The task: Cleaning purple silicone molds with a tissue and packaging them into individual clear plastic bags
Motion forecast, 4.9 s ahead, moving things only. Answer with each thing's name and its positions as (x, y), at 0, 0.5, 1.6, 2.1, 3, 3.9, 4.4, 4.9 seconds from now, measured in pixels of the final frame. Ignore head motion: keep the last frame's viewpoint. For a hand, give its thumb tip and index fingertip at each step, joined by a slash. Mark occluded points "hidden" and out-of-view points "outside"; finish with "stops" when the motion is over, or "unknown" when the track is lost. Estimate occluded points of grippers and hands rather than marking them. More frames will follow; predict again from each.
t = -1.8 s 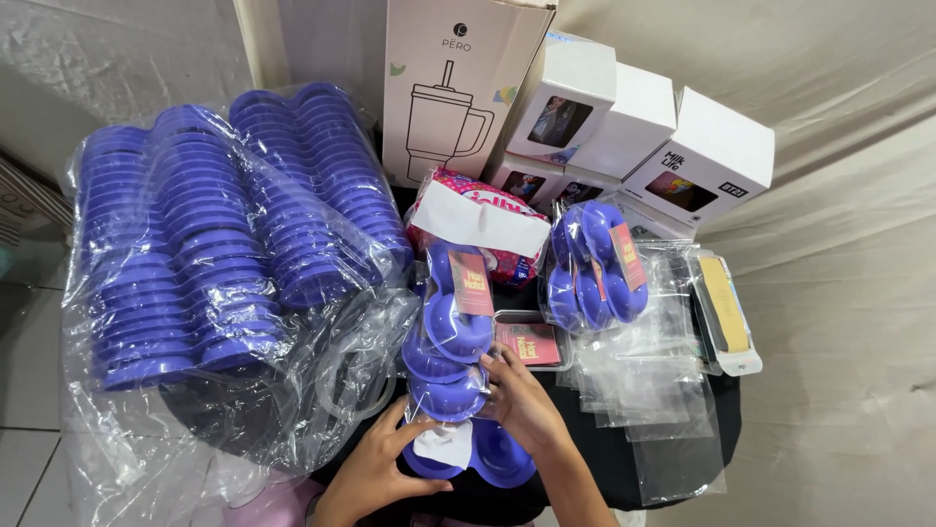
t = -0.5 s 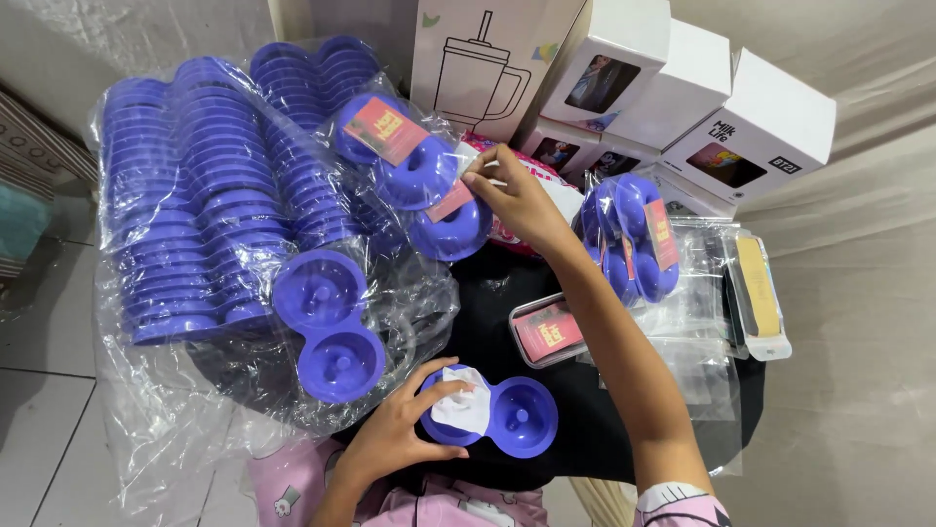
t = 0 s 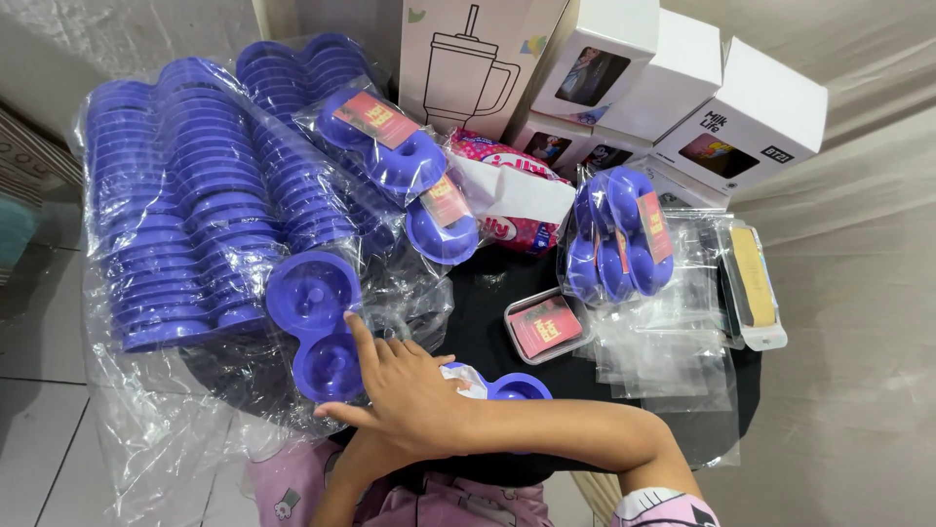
purple double donut mold: (497, 389) (486, 420) (481, 392) (487, 374) (492, 357) (476, 376) (479, 379) (464, 376)
white tissue: (467, 382) (461, 411) (451, 381) (470, 342) (492, 321) (475, 336) (511, 334) (476, 320)
single bagged purple mold: (320, 326) (324, 324) (455, 154) stops
small tub of pink cards: (547, 326) (547, 326) (547, 326) (540, 324) (539, 304) stops
left hand: (466, 452)/(467, 383) (466, 451)/(458, 383) (462, 438)/(451, 358) (418, 379)/(463, 334) (460, 333)/(460, 301) (471, 389)/(442, 316) outside/(537, 469) (491, 448)/(445, 345)
right hand: (318, 415)/(353, 312) (349, 364)/(366, 284) (479, 291)/(464, 281) (518, 361)/(530, 337) (567, 348)/(563, 321) (484, 354)/(474, 335) (531, 360)/(513, 334) (482, 353)/(463, 347)

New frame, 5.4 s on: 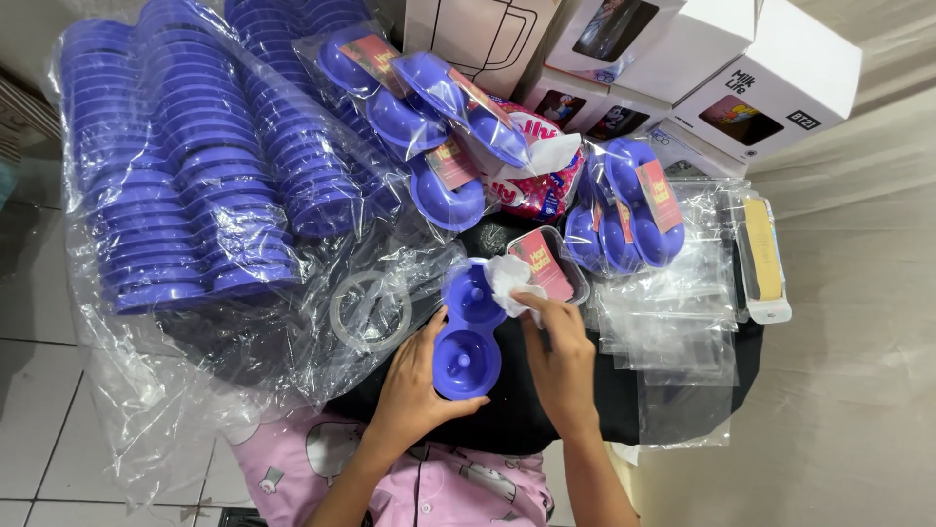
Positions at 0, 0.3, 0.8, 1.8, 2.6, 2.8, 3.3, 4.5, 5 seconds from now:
purple double donut mold: (471, 331) (468, 332) (467, 341) (466, 341) (460, 348) (466, 347) (472, 339) stops
white tissue: (512, 283) (488, 284) (472, 305) (501, 293) (478, 269) (474, 263) (470, 266) (499, 259) (499, 320)
left hand: (487, 403)/(443, 311) (488, 404)/(446, 310) (487, 401)/(446, 324) (480, 410)/(450, 331) stops
right hand: (529, 316)/(516, 295) (484, 323)/(476, 294) (483, 347)/(467, 319) (481, 345)/(500, 310) (456, 325)/(451, 311) (458, 303)/(472, 274) (464, 283)/(477, 257) (496, 262)/(503, 225) (500, 308)/(501, 290)

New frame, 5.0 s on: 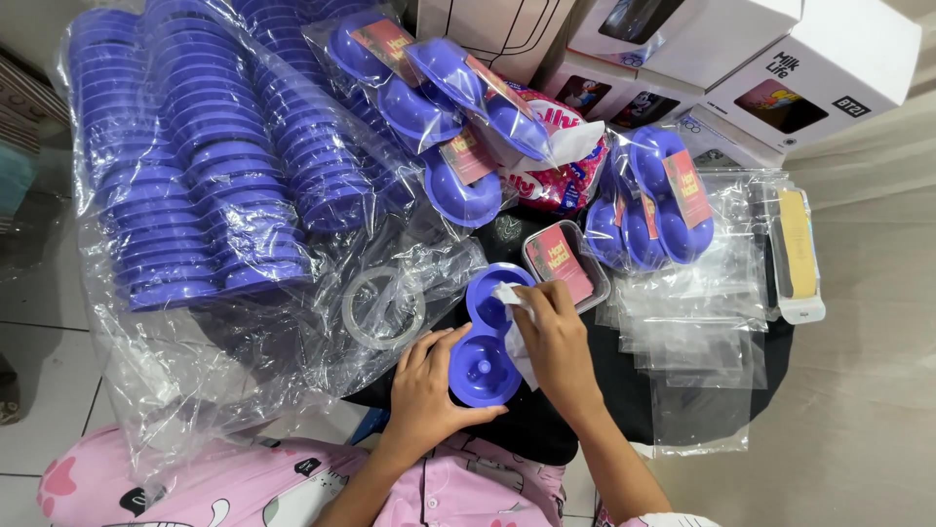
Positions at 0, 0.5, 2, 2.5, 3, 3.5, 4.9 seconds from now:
purple double donut mold: (490, 337) (492, 336) (484, 338) (471, 345) (476, 341) (485, 338) (476, 326)
white tissue: (513, 319) (531, 332) (504, 316) (476, 301) (490, 281) (513, 288) (481, 302)
right hand: (515, 307)/(516, 288) (536, 323)/(535, 303) (501, 350)/(496, 326) (496, 350)/(465, 306) (491, 321)/(476, 276) (531, 317)/(519, 273) (481, 330)/(477, 305)

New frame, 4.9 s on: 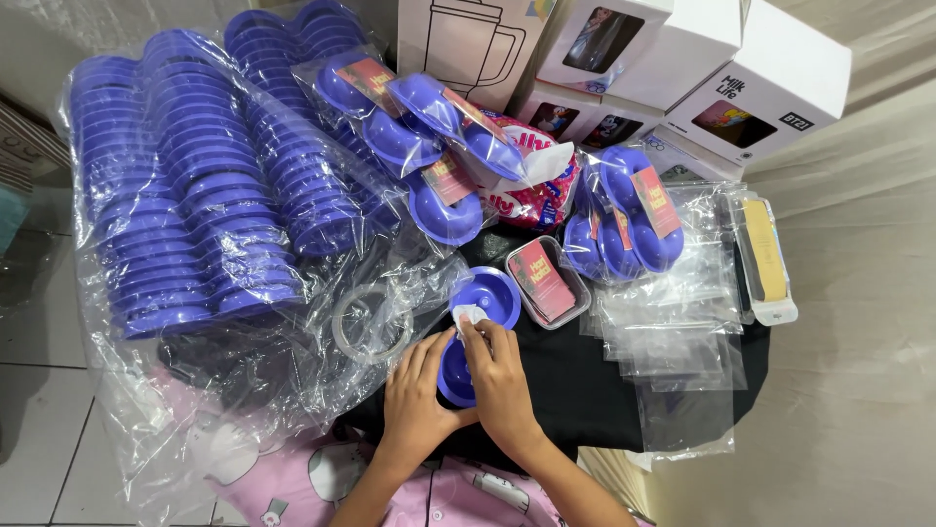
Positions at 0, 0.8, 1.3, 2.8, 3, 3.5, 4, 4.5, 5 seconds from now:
purple double donut mold: (465, 341) (475, 336) (474, 338) (484, 363) (475, 359) (461, 347) (475, 351) stops
white tissue: (468, 316) (494, 367) (479, 331) (521, 380) (512, 357) (493, 364) (503, 365) (505, 319) (500, 313)
left hand: (490, 410)/(450, 334) (489, 403)/(446, 334) (494, 408)/(447, 335) (472, 427)/(458, 358) (449, 403)/(460, 415) (474, 409)/(420, 335) (487, 409)/(446, 344) (486, 403)/(443, 342) (483, 400)/(443, 344)
right hand: (469, 344)/(464, 319) (505, 403)/(486, 380) (488, 357)/(480, 340) (528, 365)/(531, 362) (508, 371)/(502, 359) (481, 389)/(479, 380) (501, 394)/(495, 376) (501, 355)/(495, 322) (499, 332)/(500, 335)

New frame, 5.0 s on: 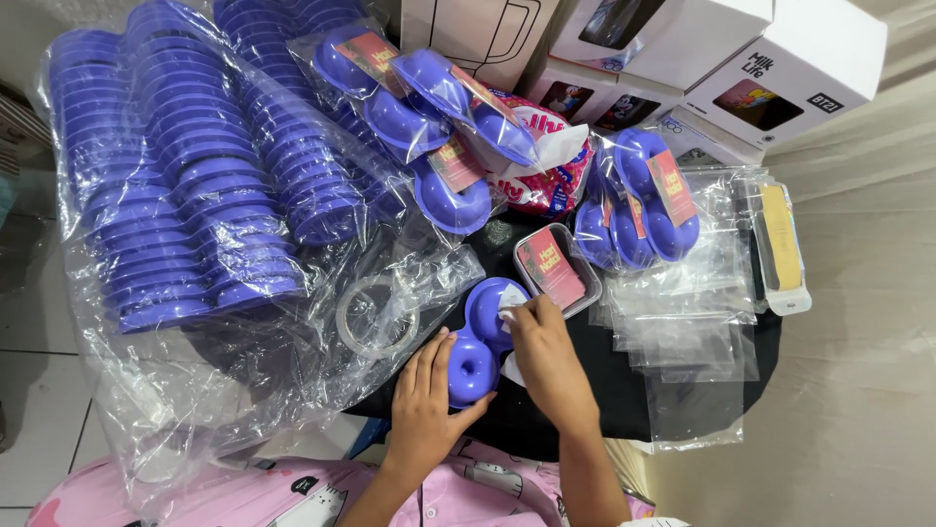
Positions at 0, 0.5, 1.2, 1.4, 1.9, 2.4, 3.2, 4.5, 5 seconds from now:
purple double donut mold: (480, 343) (479, 342) (480, 341) (478, 345) (480, 347) (482, 347) (479, 344) (477, 318) (482, 316)
white tissue: (510, 305) (509, 272) (491, 317) (473, 298) (503, 275) (533, 320) (503, 352) (483, 338) (459, 328)
left hand: (492, 392)/(452, 336) (496, 389)/(456, 336) (497, 389)/(457, 337) (499, 387)/(456, 339) (497, 395)/(460, 342) (494, 391)/(452, 343) (497, 399)/(450, 343) (473, 401)/(450, 332) (473, 400)/(439, 324)
right hand: (509, 324)/(510, 326) (511, 303)/(496, 278) (475, 362)/(460, 323) (476, 337)/(464, 307) (506, 307)/(499, 283) (529, 363)/(532, 321) (500, 363)/(484, 345) (450, 374)/(456, 331) (441, 364)/(442, 327)

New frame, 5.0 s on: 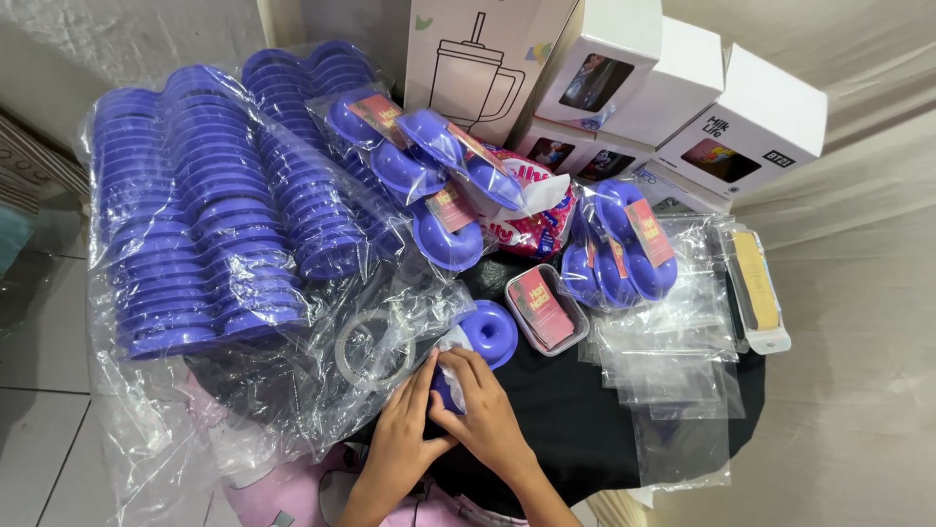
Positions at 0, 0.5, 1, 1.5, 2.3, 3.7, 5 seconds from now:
white tissue: (453, 359) (464, 392) (466, 372) (493, 421) (473, 372) (509, 390) (482, 407)
left hand: (466, 433)/(434, 356) (441, 421)/(444, 363) (471, 424)/(449, 363) (473, 422)/(452, 361) (469, 424)/(449, 362) (478, 424)/(455, 357) (443, 404)/(457, 357)
right hand: (435, 394)/(437, 357) (428, 419)/(426, 414) (482, 407)/(466, 384) (488, 439)/(482, 421) (480, 413)/(469, 388) (506, 388)/(509, 355) (443, 431)/(437, 421)

